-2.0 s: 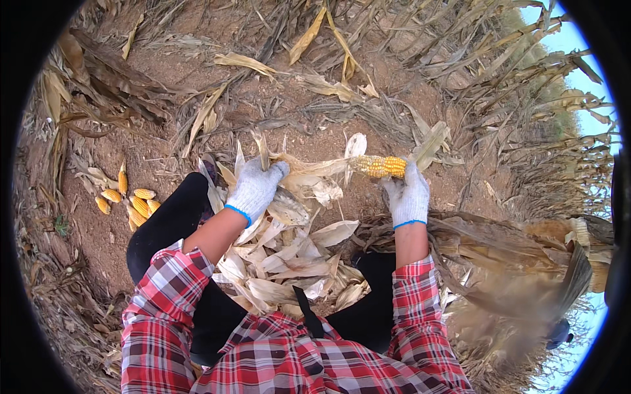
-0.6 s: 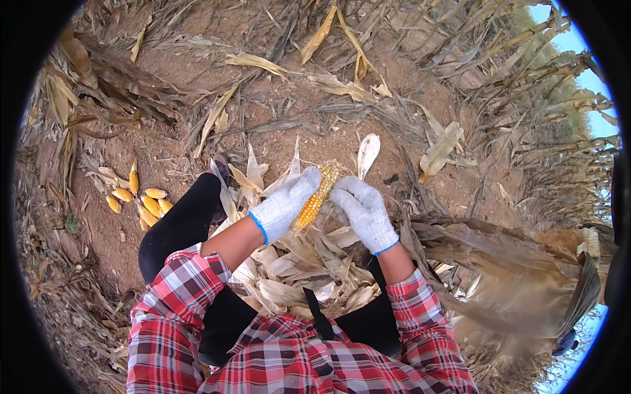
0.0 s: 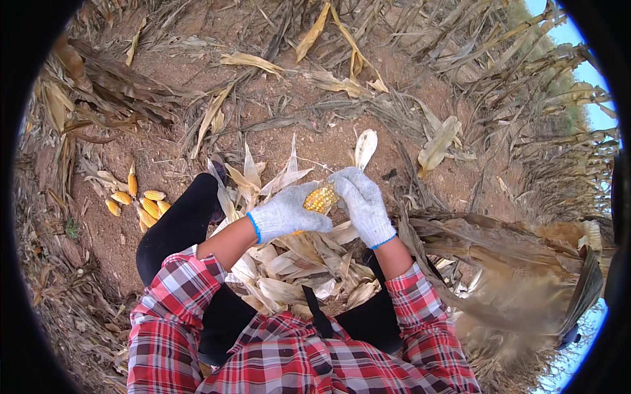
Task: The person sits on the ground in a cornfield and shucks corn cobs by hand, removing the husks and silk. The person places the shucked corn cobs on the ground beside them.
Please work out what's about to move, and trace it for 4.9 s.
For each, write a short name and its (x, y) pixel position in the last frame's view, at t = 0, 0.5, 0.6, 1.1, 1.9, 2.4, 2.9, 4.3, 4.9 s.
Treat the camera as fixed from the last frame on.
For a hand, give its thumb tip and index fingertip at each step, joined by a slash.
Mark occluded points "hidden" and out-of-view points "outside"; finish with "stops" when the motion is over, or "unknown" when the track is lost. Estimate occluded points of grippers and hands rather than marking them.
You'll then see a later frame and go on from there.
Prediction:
yellow corn cob: (318, 201) (322, 201) (322, 201) (322, 190) (317, 204) (318, 186) (319, 191) hidden hidden
left hand: (331, 229)/(324, 189) (336, 230)/(323, 187) (335, 228)/(322, 186) (330, 218)/(319, 176) (317, 219)/(320, 166) (320, 219)/(316, 172) (297, 207)/(296, 179) (283, 236)/(286, 212) (271, 253)/(273, 226)
right hand: (337, 184)/(331, 184) (338, 180)/(330, 181) (338, 178)/(329, 180) (350, 166)/(332, 173) (337, 187)/(336, 185) (334, 181)/(338, 160) (343, 182)/(336, 181) (447, 302)/(440, 293) (333, 322)/(333, 316)

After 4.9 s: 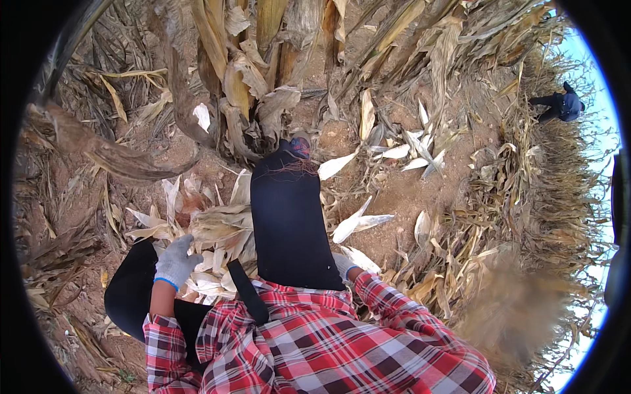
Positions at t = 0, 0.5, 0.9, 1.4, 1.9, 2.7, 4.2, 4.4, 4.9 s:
small woven folding stool: hidden hidden hidden hidden hidden (325, 211) (405, 313) (467, 244) (417, 216)
left hand: (200, 260)/(189, 240) (228, 275)/(220, 255) (248, 287)/(248, 278) (262, 300)/(258, 296) (266, 337)/(257, 334) (216, 276)/(197, 272) outside (254, 387)/(250, 387) (307, 323)/(293, 336)
right hand: (321, 263)/(320, 257) (377, 198)/(383, 185) (237, 200)/(236, 177) (219, 216)/(219, 206) (215, 219)/(222, 211) (328, 198)/(327, 195) (488, 220)/(484, 222) (490, 217)/(487, 218) (484, 167)/(479, 163)

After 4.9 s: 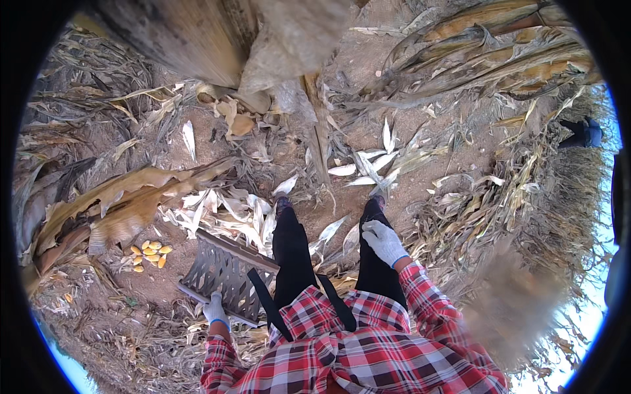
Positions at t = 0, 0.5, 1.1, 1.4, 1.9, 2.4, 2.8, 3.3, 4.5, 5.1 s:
small woven folding stool: (227, 279) (232, 282) (272, 282) (301, 276) (335, 262) (367, 247) (343, 241) stops
unshucked white corn ear: (386, 135) (386, 135) (386, 135) (386, 135) (386, 135) (386, 135) (386, 135) (386, 135) (387, 132) (356, 147)
left hand: (215, 291)/(214, 294) (222, 297)/(220, 300) (283, 293)/(280, 292) (322, 285)/(320, 285) (356, 266)/(354, 264) (346, 265)/(343, 264) (275, 254)/(269, 253) (256, 180)/(255, 174) (275, 195)/(271, 193) (289, 189)/(288, 187)
right hand: (366, 235)/(367, 228) (384, 228)/(386, 222) (401, 194)/(401, 188) (396, 166)/(397, 161) (370, 177)/(369, 170) (363, 183)/(363, 178) (359, 200)/(363, 195) (347, 199)/(345, 192) (387, 139)/(402, 140) (352, 156)/(353, 157)

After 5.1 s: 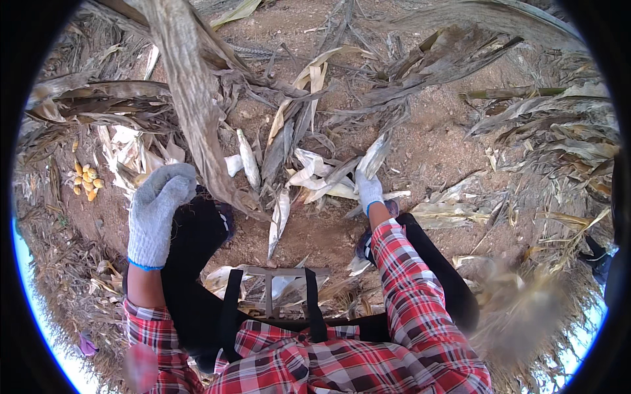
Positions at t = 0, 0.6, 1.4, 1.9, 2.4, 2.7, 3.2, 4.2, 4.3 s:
pale corn ear with husk: (248, 160) (248, 160) (248, 160) (266, 148) (258, 189) (225, 234) (188, 210) (231, 219) (232, 219)
left hand: (182, 182)/(191, 175) (258, 266)/(249, 243) (99, 188)/(105, 172) (122, 191)/(125, 172) (160, 190)/(161, 164) (209, 217)/(210, 194) (166, 182)/(174, 160) (228, 187)/(232, 176) (229, 187)/(233, 175)
right hand: (359, 169)/(361, 172) (328, 222)/(341, 216) (267, 190)/(272, 186) (265, 188)/(265, 188) (256, 191)/(252, 179) (219, 209)/(221, 198) (231, 242)/(239, 224) (235, 193)/(239, 180) (235, 192)/(239, 180)

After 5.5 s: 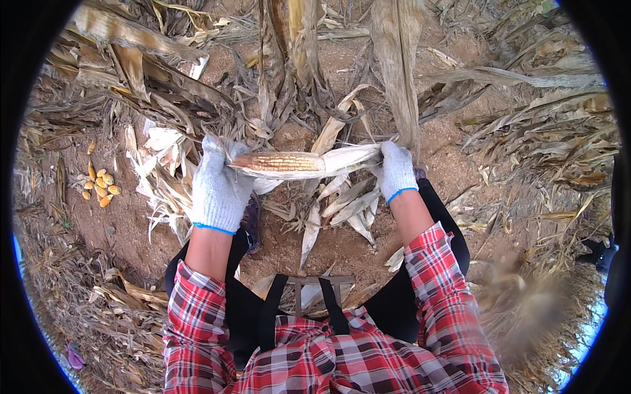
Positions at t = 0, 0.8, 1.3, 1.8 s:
pale corn ear with husk: (286, 164) (289, 185) (301, 176) (283, 198)
left hand: (216, 138)/(228, 147) (267, 153)/(281, 156) (218, 138)/(232, 154) (226, 134)/(232, 127)
right hand: (378, 144)/(376, 144) (301, 179)/(290, 185) (345, 144)/(328, 155) (319, 181)/(317, 179)

